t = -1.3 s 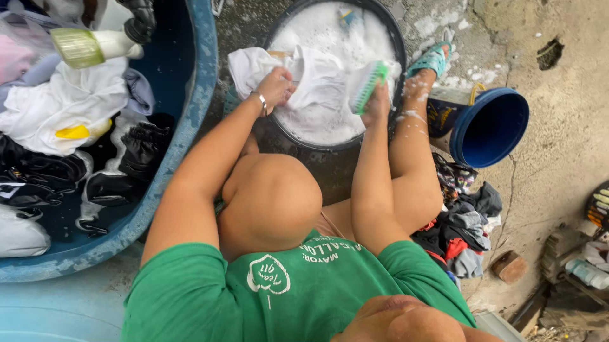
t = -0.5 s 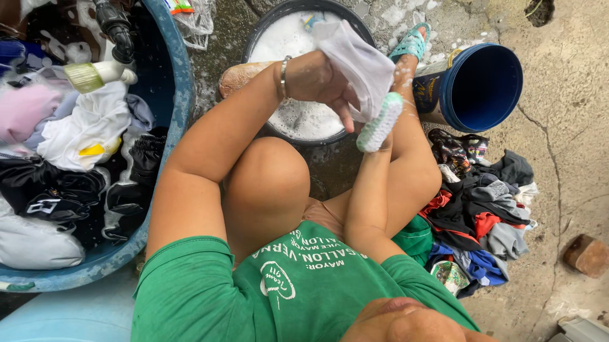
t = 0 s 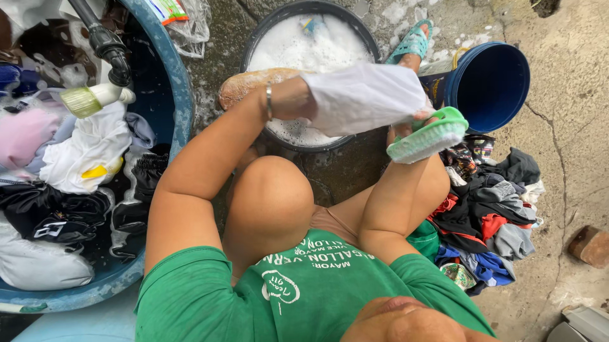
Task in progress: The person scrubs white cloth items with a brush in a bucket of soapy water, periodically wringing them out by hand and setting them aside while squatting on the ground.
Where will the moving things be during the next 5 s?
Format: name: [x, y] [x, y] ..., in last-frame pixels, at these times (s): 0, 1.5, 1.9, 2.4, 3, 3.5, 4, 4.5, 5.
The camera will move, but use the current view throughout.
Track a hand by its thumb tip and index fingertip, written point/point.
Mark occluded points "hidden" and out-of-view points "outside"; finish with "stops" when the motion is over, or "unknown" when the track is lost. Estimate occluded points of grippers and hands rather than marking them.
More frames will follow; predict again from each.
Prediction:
green scrub brush: [427, 136] [333, 76] [347, 111] [339, 106] [366, 101] [456, 120] [278, 87] [245, 91] [234, 99]
white cloth: [366, 97] [284, 90] [287, 77] [304, 85] [317, 100] [355, 100] [285, 111] [288, 109] [286, 105]
left hand: [312, 111]/[323, 103] [245, 98]/[246, 100] [307, 75]/[300, 89] [289, 43]/[320, 71] [318, 84]/[326, 67] [272, 100]/[268, 86] [223, 92]/[218, 97] [216, 94]/[215, 99] [215, 98]/[216, 104]
right hand: [369, 109]/[358, 109] [323, 85]/[338, 76] [348, 103]/[342, 97] [333, 102]/[326, 97] [372, 86]/[358, 82] [460, 110]/[441, 102] [274, 84]/[285, 72] [262, 101]/[272, 82] [250, 112]/[250, 87]

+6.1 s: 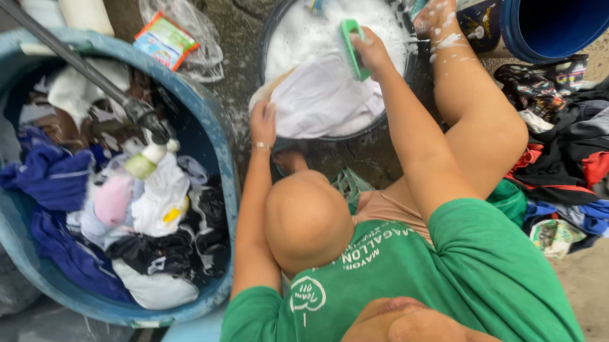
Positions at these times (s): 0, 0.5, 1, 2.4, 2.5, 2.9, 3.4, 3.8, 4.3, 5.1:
green scrub brush: [354, 48] [404, 92] [401, 36] [343, 52] [287, 81] [288, 75] [356, 51] [388, 99] [379, 55] [288, 81]
white cloth: [319, 98] [341, 103] [324, 96] [304, 101] [321, 97] [326, 93] [315, 95] [329, 106] [320, 95] [325, 86]
left hand: [270, 103]/[269, 105] [312, 126]/[311, 120] [271, 119]/[268, 109] [246, 113]/[250, 112] [249, 114]/[250, 112] [249, 113]/[248, 110] [268, 91]/[269, 95] [303, 110]/[299, 113] [268, 106]/[265, 110] [249, 109]/[252, 109]
right hand: [349, 40]/[354, 27] [383, 84]/[370, 85] [414, 23]/[403, 25] [325, 66]/[333, 51] [304, 89]/[303, 65] [304, 85]/[306, 58] [353, 43]/[349, 40] [374, 96]/[363, 104] [389, 34]/[381, 50] [299, 89]/[305, 68]

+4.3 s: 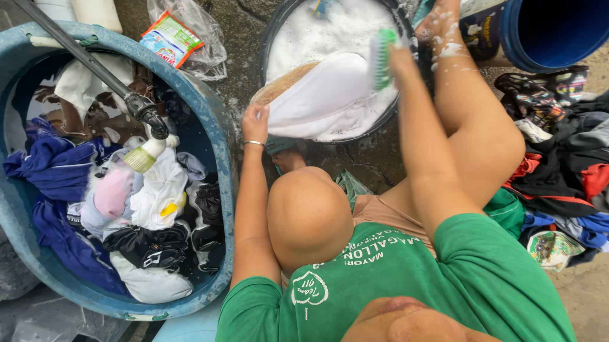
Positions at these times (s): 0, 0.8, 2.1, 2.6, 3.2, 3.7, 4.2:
green scrub brush: [383, 59] [288, 82] [345, 45] [364, 58] [469, 76] [380, 30] [349, 37]
white cloth: [321, 99] [326, 89] [306, 95] [320, 89] [366, 91] [322, 90] [307, 94]
left hand: [267, 108]/[264, 113] [248, 111]/[250, 111] [249, 109]/[255, 109] [265, 101]/[268, 107] [315, 122]/[306, 118] [264, 99]/[261, 104] [244, 101]/[249, 101]
right hand: [393, 39]/[385, 54] [300, 92]/[306, 70] [322, 68]/[338, 50] [358, 48]/[368, 35] [386, 70]/[376, 77] [393, 17]/[382, 23] [331, 49]/[344, 32]

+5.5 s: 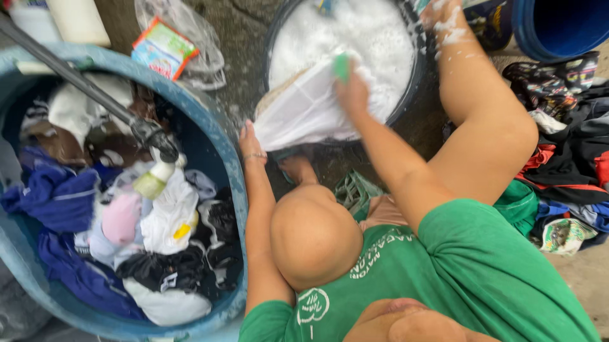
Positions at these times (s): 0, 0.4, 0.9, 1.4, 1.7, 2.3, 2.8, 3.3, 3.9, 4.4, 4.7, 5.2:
green scrub brush: [341, 67] [354, 43] [377, 41] [361, 66] [348, 87] stops
white cloth: [303, 109] [310, 100] [326, 96] [388, 73] [361, 87] [380, 75] [367, 83] [373, 77] [360, 82] [193, 185] [203, 204] [218, 231]
left hand: [245, 117]/[252, 117] [247, 111]/[253, 112] [251, 109]/[257, 114] [423, 14]/[410, 15] [334, 14]/[339, 25] [358, 25]/[374, 20] [348, 24]/[377, 17] [356, 44]/[350, 23] [372, 63]/[360, 48] [201, 166]/[163, 150] [233, 187]/[218, 178] [227, 189]/[222, 190]
right hand: [321, 92]/[327, 72] [343, 52]/[359, 26] [357, 38]/[370, 7] [348, 76]/[354, 55] [382, 49]/[380, 34] [430, 30]/[382, 20] [395, 28]/[379, 10] [375, 17]/[357, 15] [361, 37]/[346, 38] [380, 48]/[372, 47] [385, 66]/[386, 63] [393, 66]/[389, 58]

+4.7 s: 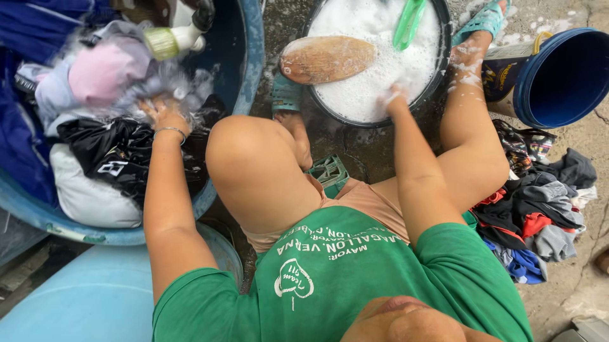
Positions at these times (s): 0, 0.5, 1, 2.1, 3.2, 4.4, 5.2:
white cloth: [175, 88] [177, 120] [178, 149] stops
white cloth: hidden [379, 94] [436, 86] [399, 99] [417, 94] [360, 121] [361, 97]
left hand: [190, 120]/[177, 103] [184, 114]/[176, 116] [351, 51]/[344, 25] [376, 89]/[383, 81] [411, 78]/[418, 71] [397, 126]/[388, 120] [328, 108]/[327, 107]
right hand: [387, 85]/[387, 85] [395, 87]/[393, 79] [478, 80]/[482, 73] [422, 92]/[425, 86] [406, 112]/[417, 90] [397, 109]/[400, 103] [359, 112]/[359, 104]

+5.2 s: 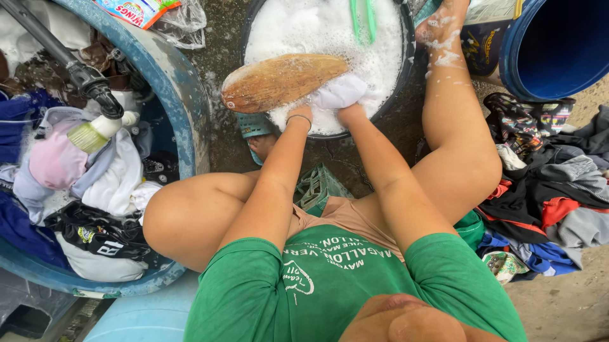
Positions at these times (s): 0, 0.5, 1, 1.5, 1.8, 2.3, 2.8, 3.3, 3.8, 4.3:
green scrub brush: [363, 19] [363, 19] [363, 19] [363, 19] [369, 15] [363, 8] [321, 63] [315, 92] [328, 83] [318, 95]
white cloth: [339, 92] [347, 124] [407, 172] [325, 123] [311, 94] [317, 84] [314, 90] [329, 105] [322, 98] [332, 97]
left hand: [307, 112]/[307, 109] [312, 128]/[310, 124] [361, 175]/[358, 172] [298, 136]/[286, 130] [260, 94]/[248, 87] [263, 94]/[252, 94] [268, 105]/[260, 101] [285, 113]/[269, 100] [281, 106]/[272, 91] [285, 100]/[277, 85]
right hand: [339, 108]/[338, 99] [384, 131]/[384, 127] [445, 166]/[458, 163] [354, 117]/[363, 115] [361, 36]/[371, 18] [365, 17]/outside [312, 84]/[315, 64] [316, 103]/[317, 87] [322, 92]/[326, 74] [320, 99]/[322, 84]

